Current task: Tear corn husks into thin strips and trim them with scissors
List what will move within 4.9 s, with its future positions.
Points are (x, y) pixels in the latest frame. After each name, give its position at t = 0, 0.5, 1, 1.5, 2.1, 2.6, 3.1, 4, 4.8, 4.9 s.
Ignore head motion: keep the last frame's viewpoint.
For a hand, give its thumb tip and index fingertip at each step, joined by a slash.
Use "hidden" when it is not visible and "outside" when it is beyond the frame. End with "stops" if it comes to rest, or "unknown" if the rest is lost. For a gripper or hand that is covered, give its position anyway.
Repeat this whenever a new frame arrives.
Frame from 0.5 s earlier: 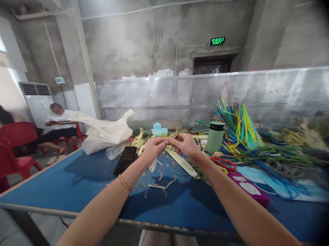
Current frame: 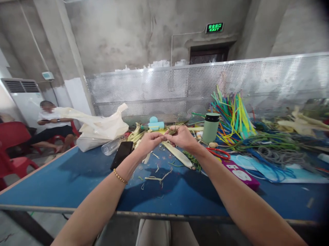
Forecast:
bundle of corn husk strips: (149, 154) (148, 153) (152, 148) (151, 148) (151, 150) (152, 156) (152, 158) (153, 160) (153, 157) (151, 157)
wide pale corn husk: (178, 154) (178, 154) (178, 154) (180, 156) (173, 133) (159, 157) stops
left hand: (168, 137)/(167, 141) (166, 137)/(165, 140) (156, 131)/(157, 132) (153, 132)/(155, 132) (157, 134)/(158, 135) (161, 137)/(162, 139) (164, 139)/(165, 141) (167, 141)/(166, 143) (163, 138)/(164, 141) (163, 138)/(163, 142)
right hand: (164, 137)/(166, 137) (163, 136)/(165, 136) (169, 125)/(169, 127) (174, 154)/(177, 151) (178, 134)/(177, 136) (172, 156)/(174, 158) (177, 156)/(176, 156) (181, 135)/(180, 137) (173, 141)/(172, 144) (174, 141)/(173, 144)

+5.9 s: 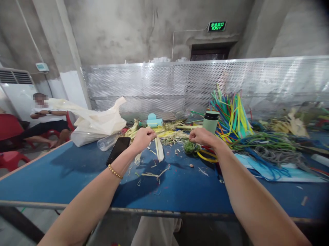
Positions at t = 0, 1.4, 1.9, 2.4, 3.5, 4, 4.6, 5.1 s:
bundle of corn husk strips: (138, 158) (146, 156) (142, 154) (139, 152) hidden (149, 156) (151, 155) (152, 154)
tangle of green twine: (191, 149) (185, 150) (185, 156) (186, 155) (187, 155) (184, 156) (184, 156) (187, 154)
left hand: (155, 134)/(154, 140) (165, 142)/(167, 147) (156, 135)/(156, 142) (166, 144)/(166, 150) (165, 145)/(164, 150) (159, 131)/(161, 137) (158, 135)/(158, 140) (167, 139)/(167, 143)
right hand: (194, 140)/(193, 141) (169, 138)/(169, 139) (166, 139)/(165, 142) (167, 138)/(168, 140) (167, 139)/(168, 141) (163, 137)/(165, 140) (164, 137)/(164, 141) (169, 139)/(169, 141)

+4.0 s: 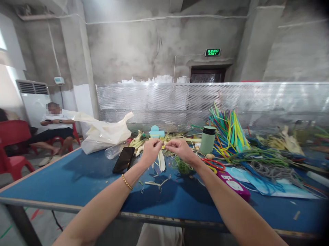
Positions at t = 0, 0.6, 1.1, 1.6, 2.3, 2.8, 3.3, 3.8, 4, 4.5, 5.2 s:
bundle of corn husk strips: (153, 165) (154, 164) (155, 163) (156, 163) (155, 163) (157, 156) hidden hidden hidden hidden hidden
left hand: (162, 143)/(163, 148) (160, 146)/(160, 151) (168, 150)/(168, 154) (164, 142)/(163, 146) (164, 143)/(164, 144) (161, 144)/(165, 144) (165, 149)/(167, 150) (161, 145)/(160, 149) (161, 150)/(161, 153) (165, 156)/(164, 157) (161, 151)/(163, 154)

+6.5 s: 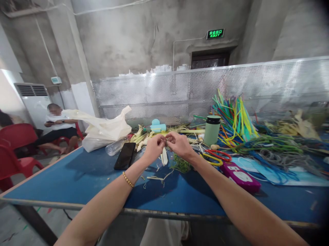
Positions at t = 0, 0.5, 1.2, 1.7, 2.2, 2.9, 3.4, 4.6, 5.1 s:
right hand: (167, 142)/(165, 139) (167, 142)/(166, 144) (168, 145)/(169, 144) (165, 144)/(169, 144) (166, 144)/(170, 144) (169, 150)/(169, 149) (167, 151)/(167, 151) (167, 147)/(167, 149) (167, 149)/(168, 151)

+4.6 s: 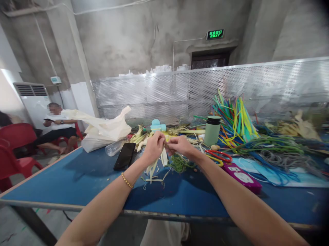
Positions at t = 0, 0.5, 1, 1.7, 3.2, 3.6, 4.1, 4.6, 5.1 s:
bundle of corn husk strips: (153, 166) (151, 168) (155, 165) (155, 165) (162, 160) stops
right hand: (167, 148)/(167, 149) (168, 150)/(168, 152) (165, 147)/(167, 150) (169, 145)/(169, 149) (166, 143)/(166, 144) stops

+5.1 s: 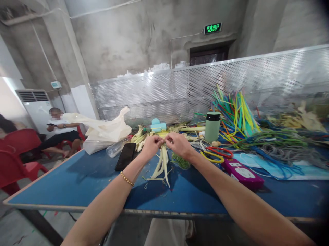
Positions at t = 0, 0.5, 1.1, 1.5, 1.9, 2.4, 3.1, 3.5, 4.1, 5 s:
bundle of corn husk strips: (163, 160) (162, 159) (159, 159) (160, 158) (162, 160) (161, 155) (161, 155) (161, 157) (158, 155) (160, 158)
left hand: (165, 141)/(162, 146) (162, 142)/(164, 143) (165, 142)/(167, 141) (163, 141)/(166, 140) (164, 141)/(163, 143) (158, 141)/(159, 142) (160, 138)/(159, 139) (162, 139)/(161, 140) (161, 139)/(160, 140) (169, 143)/(167, 146)
right hand: (166, 141)/(165, 142) (165, 141)/(169, 144) (165, 139)/(168, 142) (165, 139)/(168, 141) (164, 139)/(168, 141) (171, 138)/(172, 141) (168, 135)/(171, 140) (167, 133)/(170, 140) (164, 136)/(169, 141) (169, 134)/(170, 140)

